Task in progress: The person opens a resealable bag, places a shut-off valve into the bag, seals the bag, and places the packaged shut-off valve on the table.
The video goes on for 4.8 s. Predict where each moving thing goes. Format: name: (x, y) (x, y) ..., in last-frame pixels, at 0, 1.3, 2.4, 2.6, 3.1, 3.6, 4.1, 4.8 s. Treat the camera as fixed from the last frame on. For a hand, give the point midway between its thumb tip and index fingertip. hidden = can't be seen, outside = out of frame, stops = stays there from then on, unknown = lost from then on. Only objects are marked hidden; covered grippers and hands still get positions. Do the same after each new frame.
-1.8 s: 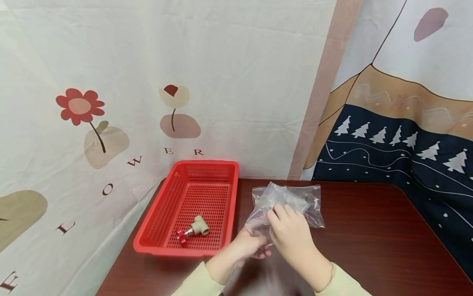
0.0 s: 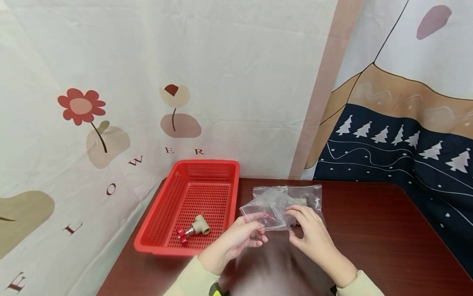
clear resealable plastic bag: (269, 210) (272, 211) (285, 205) (286, 206) (285, 206) (285, 205) (285, 208) (285, 212)
left hand: (260, 222) (260, 219) (183, 214) (182, 221) (186, 227) (187, 231) (183, 237) (190, 223)
right hand: (281, 223) (287, 214) (301, 209) (301, 209) (300, 210) (300, 210) (300, 213) (301, 216)

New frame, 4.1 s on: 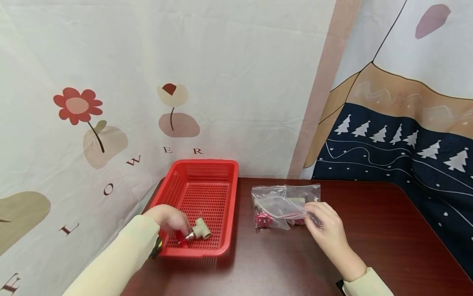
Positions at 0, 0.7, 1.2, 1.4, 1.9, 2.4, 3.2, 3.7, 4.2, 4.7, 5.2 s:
clear resealable plastic bag: (284, 208) (284, 212) (284, 210) (284, 207) (285, 202) (282, 204) (276, 210) (271, 213) (271, 218) stops
beige shut-off valve with red handwheel: (194, 233) (198, 229) (200, 205) (204, 202) (212, 198) (231, 209) (247, 215) (253, 217) (255, 219) (253, 214) (257, 217)
left hand: (182, 237) (188, 223) (188, 205) (190, 202) (199, 201) (216, 209) (231, 211) (240, 211) (244, 212) (238, 210) (240, 210)
right hand: (299, 213) (300, 215) (300, 215) (299, 213) (297, 211) (292, 210) (284, 215) (276, 218) stops

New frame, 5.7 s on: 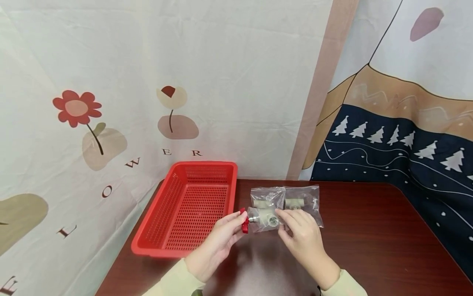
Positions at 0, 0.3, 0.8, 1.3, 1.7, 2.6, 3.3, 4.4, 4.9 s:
clear resealable plastic bag: (272, 220) (272, 217) (279, 223) (282, 221) (285, 228) (286, 233) (287, 232) (283, 239) (280, 239)
beige shut-off valve with red handwheel: (258, 220) (258, 217) (258, 217) (259, 219) (262, 228) (268, 234) (269, 233) (266, 230) (265, 229)
left hand: (240, 214) (240, 211) (242, 212) (245, 214) (250, 222) (255, 224) (257, 230) (254, 226) (257, 227)
right hand: (274, 218) (266, 220) (259, 219) (259, 220) (258, 220) (257, 218) (264, 212) (277, 208) (277, 206)

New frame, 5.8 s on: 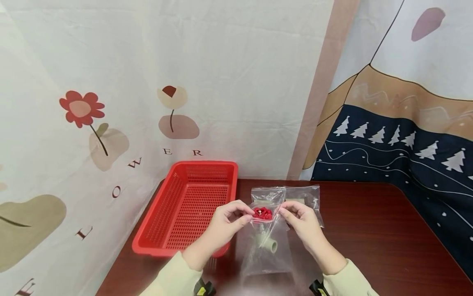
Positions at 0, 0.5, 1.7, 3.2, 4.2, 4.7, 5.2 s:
clear resealable plastic bag: (267, 242) (265, 229) (258, 232) (267, 239) (269, 237) stops
beige shut-off valve with red handwheel: (264, 229) (264, 232) (256, 238) (266, 246) (269, 243) stops
left hand: (246, 217) (244, 215) (245, 218) (266, 224) (267, 220) (264, 221) (261, 220)
right hand: (273, 211) (277, 209) (270, 213) (269, 222) (269, 221) (269, 218) (269, 215)

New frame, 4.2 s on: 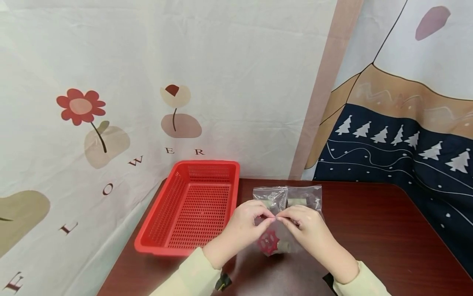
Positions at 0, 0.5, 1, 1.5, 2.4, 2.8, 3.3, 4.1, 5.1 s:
clear resealable plastic bag: (272, 237) (274, 236) (272, 234) (267, 232) (272, 234) (273, 232) (276, 232) (279, 228) (295, 225)
beige shut-off valve with red handwheel: (271, 243) (275, 244) (272, 241) (265, 241) (270, 242) (271, 240) (271, 239) (279, 236) (294, 233)
left hand: (269, 220) (267, 221) (264, 220) (264, 219) (261, 221) (258, 223) (252, 225) (248, 226) (203, 203)
right hand: (271, 221) (271, 218) (272, 215) (269, 218) (274, 217) (276, 215) (279, 213) (284, 211) (297, 207)

